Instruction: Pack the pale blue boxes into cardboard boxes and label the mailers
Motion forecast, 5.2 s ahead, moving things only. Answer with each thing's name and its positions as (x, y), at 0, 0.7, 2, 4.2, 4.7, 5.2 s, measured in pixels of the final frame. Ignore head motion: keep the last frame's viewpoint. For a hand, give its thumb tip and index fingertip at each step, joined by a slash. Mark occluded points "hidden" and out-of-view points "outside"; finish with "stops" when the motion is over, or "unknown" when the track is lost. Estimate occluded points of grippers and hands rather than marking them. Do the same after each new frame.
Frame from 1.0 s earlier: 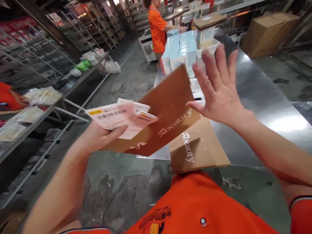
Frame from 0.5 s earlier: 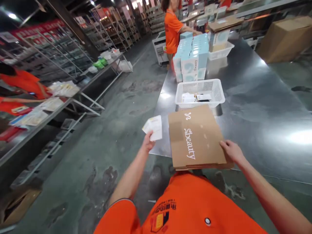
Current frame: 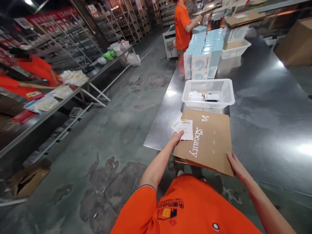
flat brown Sbeauty cardboard mailer: (205, 140) (212, 141) stops
long strip of shipping labels: (185, 129) hidden outside outside outside outside
white shipping label slip: hidden (205, 128) (226, 135) hidden (241, 151) (241, 151)
white shipping label slip: (177, 125) (189, 122) (280, 155) outside (303, 180) (287, 164)
left hand: (183, 131)/(183, 128) (198, 128)/(204, 128) (230, 145)/(233, 138) unknown

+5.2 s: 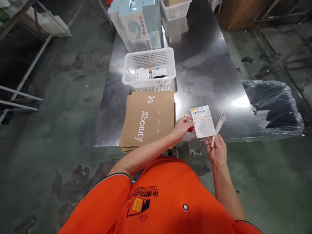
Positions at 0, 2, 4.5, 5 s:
long strip of shipping labels: (219, 128) (136, 133) (123, 131) (126, 125)
white shipping label slip: (203, 122) (190, 118) stops

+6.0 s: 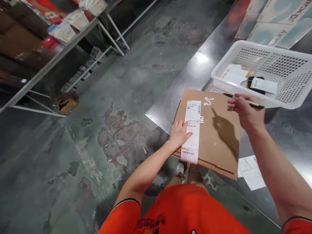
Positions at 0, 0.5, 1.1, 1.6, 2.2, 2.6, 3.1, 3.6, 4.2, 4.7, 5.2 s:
long strip of shipping labels: (192, 131) (190, 130) (189, 128) (189, 127) (189, 126) (188, 126) (188, 126) (189, 126) (188, 131) (182, 139) (168, 171)
pen with black ends: (244, 101) (222, 124) (207, 139) (204, 141) (205, 140) (207, 140) (208, 141) (208, 141) (248, 120) (252, 130) (252, 130)
left hand: (191, 132)/(188, 122) (188, 131)/(189, 119) (187, 142)/(189, 125) stops
right hand: (238, 94)/(237, 95) (210, 122)/(210, 117) (190, 134)/(191, 131) (186, 138)/(186, 139) (188, 138)/(188, 139) (190, 137)/(189, 137) (190, 138)/(190, 139) (189, 138)/(188, 138) (241, 124)/(239, 113) (183, 122)/(180, 122) (168, 156)/(172, 163)

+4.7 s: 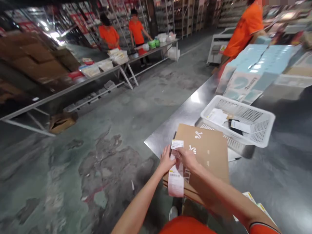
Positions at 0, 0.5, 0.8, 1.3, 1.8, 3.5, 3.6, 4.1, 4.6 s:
long strip of shipping labels: (176, 169) (162, 201) (160, 213) (160, 223) (166, 227) hidden outside outside outside
white adhesive shipping label: hidden hidden hidden (189, 191) hidden (306, 198) stops
left hand: (175, 159)/(172, 146) (168, 197)/(166, 197) (159, 227)/(162, 220) (157, 218)/(170, 211) (163, 228)/(177, 210) unknown
right hand: (177, 152)/(175, 153) (164, 185)/(167, 193) (177, 187)/(180, 193) (180, 230)/(181, 197) unknown

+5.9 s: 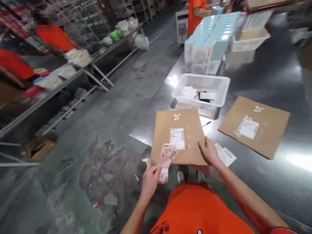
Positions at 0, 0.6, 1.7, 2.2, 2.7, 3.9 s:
flat brown Sbeauty cardboard mailer: (179, 136) (252, 126) (252, 126) (252, 126) hidden hidden
flat brown Sbeauty cardboard mailer: hidden (178, 133) (178, 133) (180, 136) hidden (227, 131)
long strip of shipping labels: (165, 162) (200, 159) (147, 172) (161, 160) (199, 167) (160, 175)
white adhesive shipping label: (177, 138) (250, 126) (250, 126) (250, 126) hidden hidden
white adhesive shipping label: hidden (201, 148) (172, 137) (178, 139) hidden (232, 128)
white adhesive shipping label: hidden hidden hidden hidden (187, 151) (176, 137)
left hand: (160, 166)/(162, 168) (199, 166)/(194, 169) (146, 174)/(150, 174) (161, 166)/(163, 163) (200, 171)/(197, 166) (160, 180)/(161, 182)
right hand: (201, 141)/(201, 138) (236, 135)/(235, 123) (168, 137)/(169, 127) (200, 139)/(202, 139) unknown

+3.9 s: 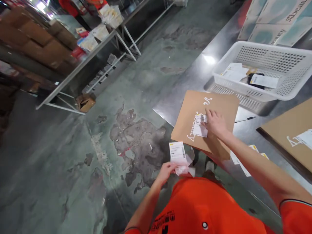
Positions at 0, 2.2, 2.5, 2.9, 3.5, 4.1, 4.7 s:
flat brown Sbeauty cardboard mailer: hidden (205, 122) (205, 122) (210, 127) (297, 136) stops
long strip of shipping labels: (179, 158) (182, 160) (176, 145) (188, 153) (225, 165) (197, 150) (180, 139)
white adhesive shipping label: (200, 125) outside outside outside hidden hidden hidden
white adhesive shipping label: (177, 151) (201, 126) (201, 124) (214, 133) outside hidden hidden
white adhesive shipping label: hidden hidden (178, 131) (190, 144) (229, 152) (198, 146) (201, 124)
left hand: (179, 162)/(178, 164) (179, 165)/(178, 168) (174, 142)/(175, 142) (188, 158)/(187, 158) (226, 169)/(216, 170) (196, 145)/(189, 150) (176, 142)/(177, 143)
right hand: (199, 123)/(203, 110) (201, 123)/(206, 111) (196, 124)/(199, 117) (254, 143)/(248, 143) (292, 150)/(298, 134) (202, 134)/(203, 137) (192, 126)/(195, 116)

